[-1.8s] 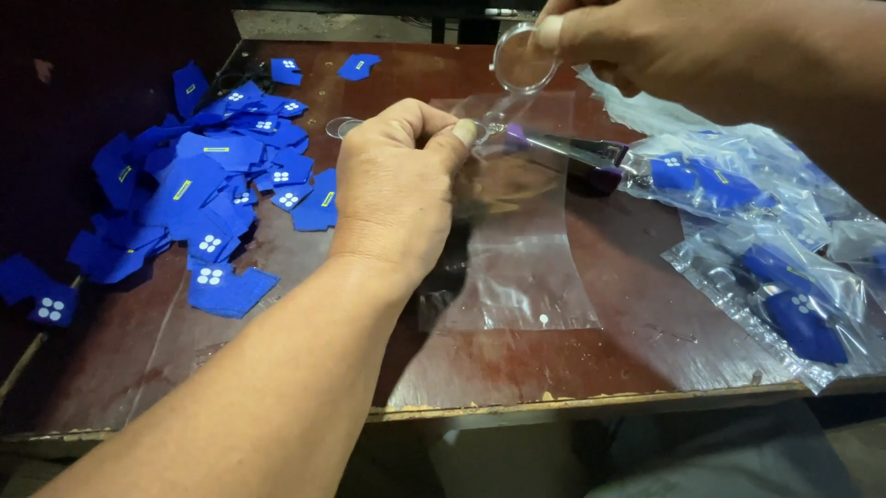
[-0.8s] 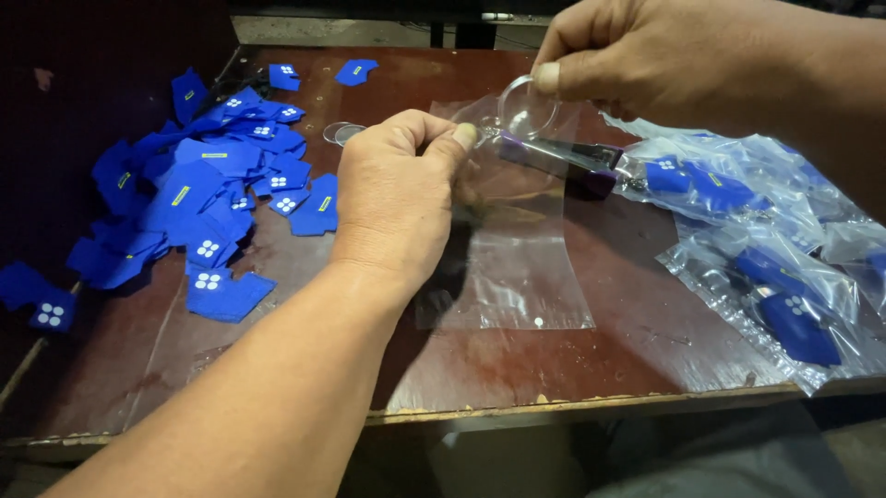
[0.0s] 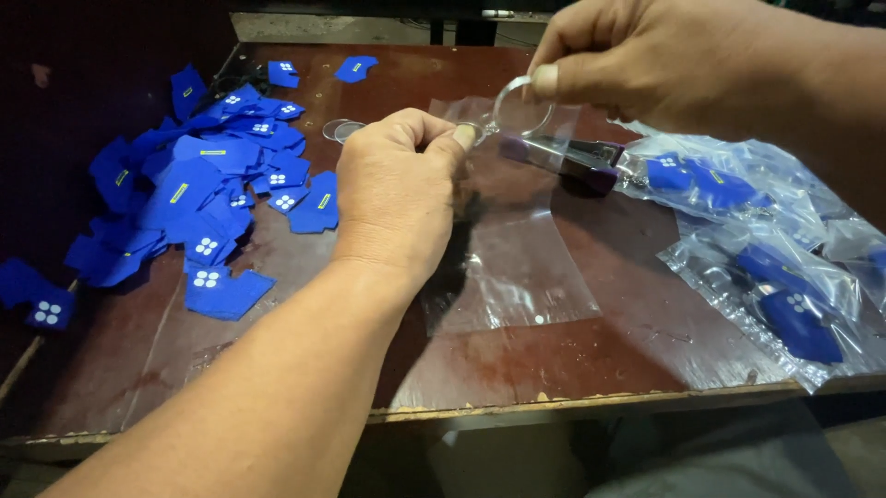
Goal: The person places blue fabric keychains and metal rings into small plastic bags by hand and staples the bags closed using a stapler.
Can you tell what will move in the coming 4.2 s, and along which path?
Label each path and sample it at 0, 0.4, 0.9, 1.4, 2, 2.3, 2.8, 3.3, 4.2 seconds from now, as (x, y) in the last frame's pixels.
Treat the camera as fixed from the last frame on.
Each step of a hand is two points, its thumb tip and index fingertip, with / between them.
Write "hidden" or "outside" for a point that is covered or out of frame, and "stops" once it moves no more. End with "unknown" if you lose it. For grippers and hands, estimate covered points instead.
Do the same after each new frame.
clear plastic bag: (504, 224) (507, 231) (510, 237) (506, 233) (507, 235) (498, 213) (502, 218) (505, 231) (498, 202)
keyring with clear round frame: (512, 111) (512, 93) (512, 102) (504, 133) (489, 151) (464, 140) (484, 159) (493, 189) (510, 195)
left hand: (466, 133)/(467, 162) (470, 146)/(462, 154) (473, 142)/(474, 166) (477, 141)/(471, 156) (481, 141)/(477, 139) (446, 128)/(435, 113) (492, 170)/(473, 140) (496, 194)/(514, 155) (482, 108)/(497, 109)
right hand: (530, 81)/(532, 115) (532, 60)/(520, 95) (535, 63)/(534, 110) (514, 116)/(528, 149) (517, 122)/(482, 97) (539, 46)/(523, 43) (513, 159)/(512, 156) (532, 144)/(529, 156) (544, 120)/(540, 136)

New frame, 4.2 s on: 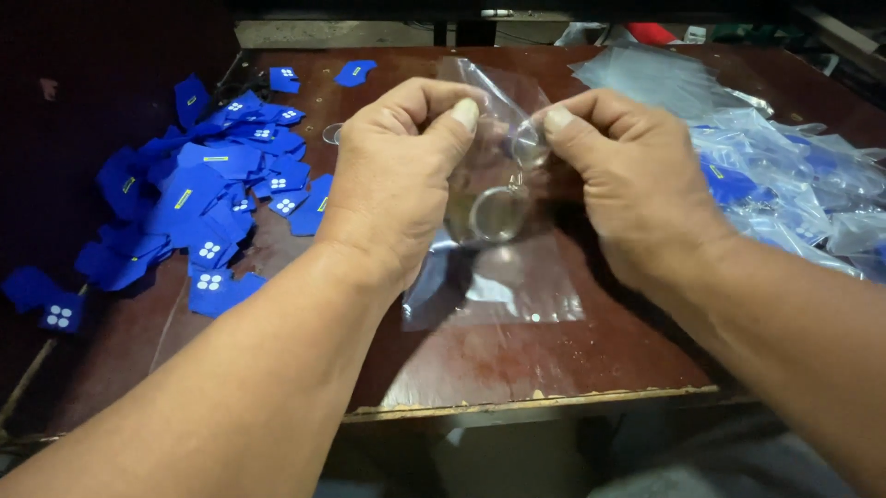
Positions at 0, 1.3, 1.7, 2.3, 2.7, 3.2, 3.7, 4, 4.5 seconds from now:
clear plastic bag: (494, 201) (505, 201) (490, 261) (476, 249) (488, 234) stops
keyring with clear round frame: (505, 194) (479, 270) (480, 307) (461, 303) (459, 289) stops
clear plastic disc: (349, 136) (349, 136) (349, 136) (409, 72) (495, 66) (493, 88) (508, 81) (494, 61) (492, 142)
left hand: (475, 109)/(489, 109) (456, 164)/(452, 171) (427, 192)/(436, 194) (412, 157)/(428, 163) (438, 130)/(444, 154) (454, 143)/(442, 167) (452, 145)/(447, 161) (459, 150)/(444, 162) (450, 138)/(441, 155)
right hand: (538, 118)/(534, 135) (541, 105)/(560, 105) (378, 117)/(351, 102) (401, 71)/(392, 72) (491, 47)/(481, 57) (483, 75)/(487, 86) (503, 57)/(504, 81) (506, 62)/(505, 62) (489, 119)/(490, 146)

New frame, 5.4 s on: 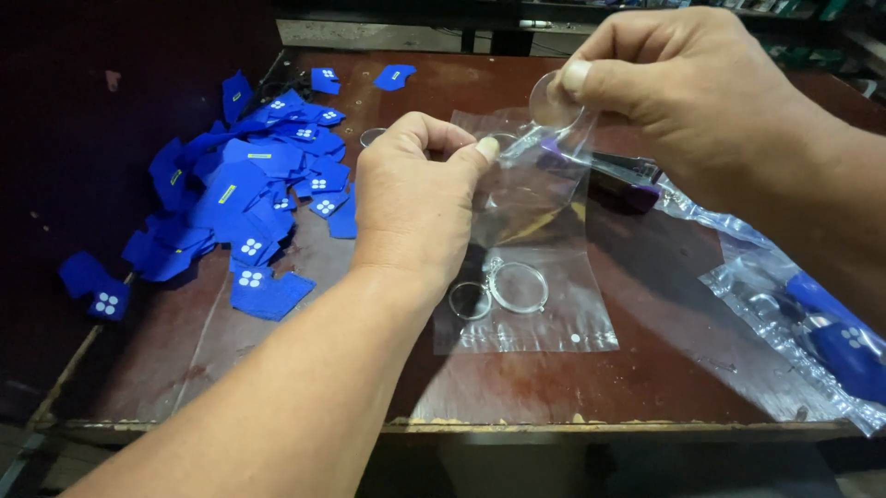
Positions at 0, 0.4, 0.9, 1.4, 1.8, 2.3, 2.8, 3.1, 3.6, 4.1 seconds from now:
clear plastic disc: (555, 100) (530, 142) (533, 150) (518, 127) (520, 131) (573, 80) (541, 144) (542, 139) (562, 117) (580, 54)
left hand: (492, 143)/(477, 161) (494, 143)/(483, 159) (508, 137)/(495, 146) (518, 134)/(507, 146) (525, 141)/(503, 157) (510, 155)/(499, 165) (504, 139)/(492, 166) (510, 153)/(498, 161) (498, 154)/(505, 156) (502, 136)/(498, 158)
right hand: (556, 78)/(563, 96) (539, 130)/(541, 150) (544, 136)/(548, 128) (524, 139)/(515, 107) (510, 136)/(508, 130) (575, 63)/(580, 71) (548, 136)/(549, 148) (545, 136)/(542, 140) (564, 117)/(561, 121) (588, 47)/(592, 61)

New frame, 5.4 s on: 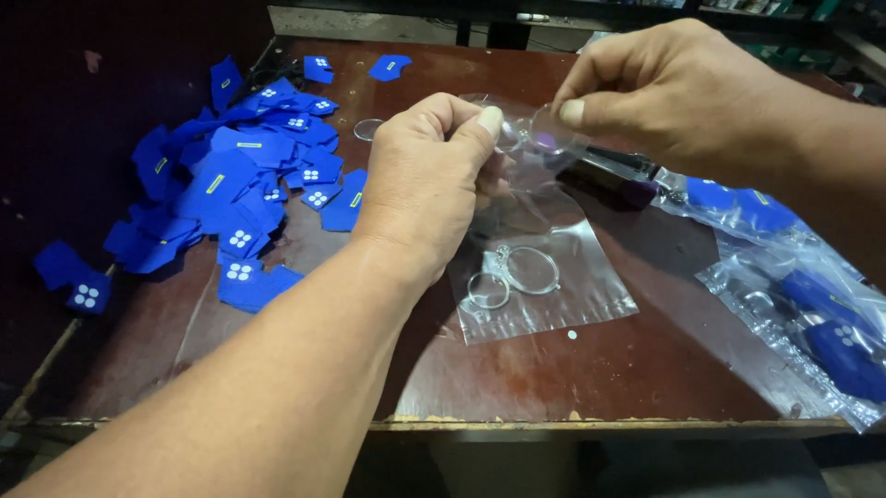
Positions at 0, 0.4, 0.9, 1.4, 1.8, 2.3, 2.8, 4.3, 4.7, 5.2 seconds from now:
clear plastic bag: (533, 224) (534, 223) (537, 216) (541, 140) (562, 163) (544, 186) (551, 191) (534, 199) (540, 212) (545, 215)
keyring with clear round frame: (516, 275) (516, 278) (519, 268) (526, 218) (528, 235) (517, 253) (521, 254) (522, 241) (517, 255) (512, 255)
clear plastic disc: (551, 129) (541, 122) (524, 204) (526, 163) (547, 233) (533, 250) (538, 253) (538, 236) (532, 248) (528, 248)
blue fabric piece with yellow label: (346, 202) (346, 202) (346, 202) (346, 202) (352, 197) (359, 190) (339, 168) (545, 124) (590, 115) (599, 108)
left hand: (496, 114)/(495, 145) (495, 109)/(501, 141) (490, 99)/(498, 128) (507, 80)/(494, 112) (471, 129)/(461, 119) (374, 200)/(340, 196) (288, 192)/(320, 154) (516, 139)/(511, 160) (515, 167)/(522, 149) (506, 164)/(516, 160)
right hand: (559, 113)/(560, 136) (550, 108)/(545, 130) (581, 71)/(577, 23) (590, 12)/(598, 31) (595, 106)/(608, 110) (583, 135)/(584, 143) (592, 133)/(599, 150) (560, 137)/(553, 92) (590, 121)/(586, 131) (606, 110)/(599, 115)

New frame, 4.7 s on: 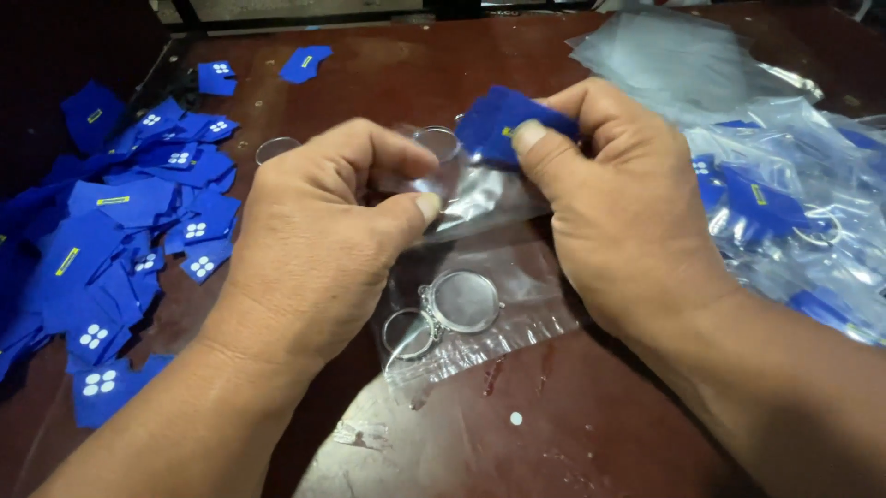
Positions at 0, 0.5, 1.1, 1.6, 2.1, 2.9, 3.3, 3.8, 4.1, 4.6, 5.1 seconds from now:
keyring with clear round frame: (447, 310) (439, 312) (443, 309) (441, 312) (443, 309) (448, 308) (443, 315) (439, 317) (438, 320) stops
clear plastic disc: (465, 299) (458, 300) (461, 298) (458, 300) (460, 297) (464, 299) (460, 306) (457, 306) (457, 311) stops
blue fabric piece with yellow label: (512, 129) (519, 124) (512, 131) (501, 116) (517, 105) (477, 73) (457, 75) (484, 109) (475, 87) (475, 119) (455, 157)
left hand: (430, 201)/(437, 176) (418, 200)/(428, 194) (433, 190)/(420, 214) (404, 185)/(409, 198) (407, 177)/(403, 206) (412, 187)/(400, 178) (418, 177)/(391, 210) (394, 172)/(384, 187) stops
right hand: (522, 127)/(518, 142) (538, 114)/(529, 123) (528, 117)/(527, 118) (518, 118)/(511, 122) (529, 114)/(529, 130) (500, 65)/(511, 81) (493, 72)/(506, 95) (503, 150)/(509, 162) (497, 124)/(492, 112) (494, 136)/(474, 138) (466, 135)/(455, 68)

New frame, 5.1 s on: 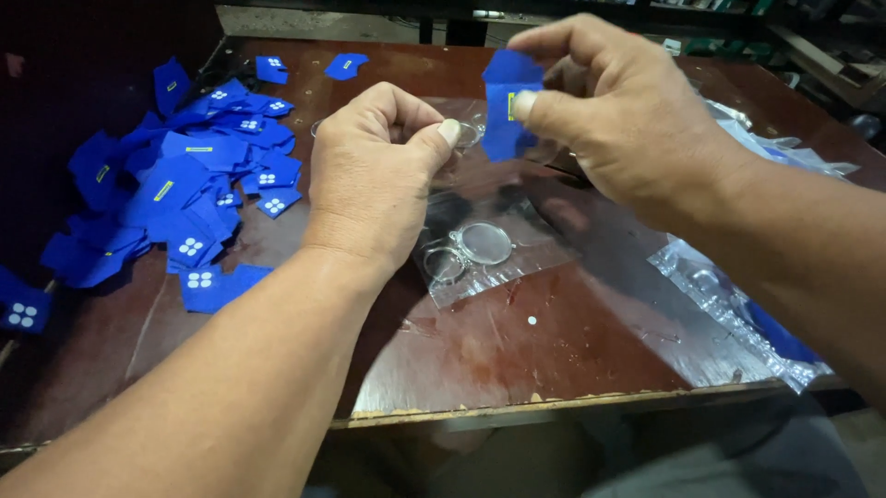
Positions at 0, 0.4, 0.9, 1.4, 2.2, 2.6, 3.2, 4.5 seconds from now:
clear plastic bag: (491, 201) (492, 199) (488, 199) (484, 180) (494, 195) (493, 198) (490, 195) (505, 157)
keyring with clear round frame: (471, 250) (471, 250) (470, 249) (469, 247) (475, 251) (474, 251) (473, 249) (477, 230)
blue fabric piece with yellow label: (511, 105) (499, 128) (491, 131) (494, 77) (490, 90) (484, 100) (485, 139) (519, 153)
left hand: (451, 129)/(443, 141) (451, 125)/(441, 138) (447, 123)/(441, 137) (448, 99)/(442, 120) (448, 142)/(453, 130) (437, 144)/(448, 124) (442, 140)/(449, 119) (467, 80)/(453, 112)
right hand: (509, 102)/(501, 59) (499, 103)/(488, 126) (508, 104)/(480, 89) (511, 68)/(505, 61) (493, 93)/(499, 93) (502, 97)/(486, 24) (491, 109)/(483, 124) (520, 97)/(535, 87)

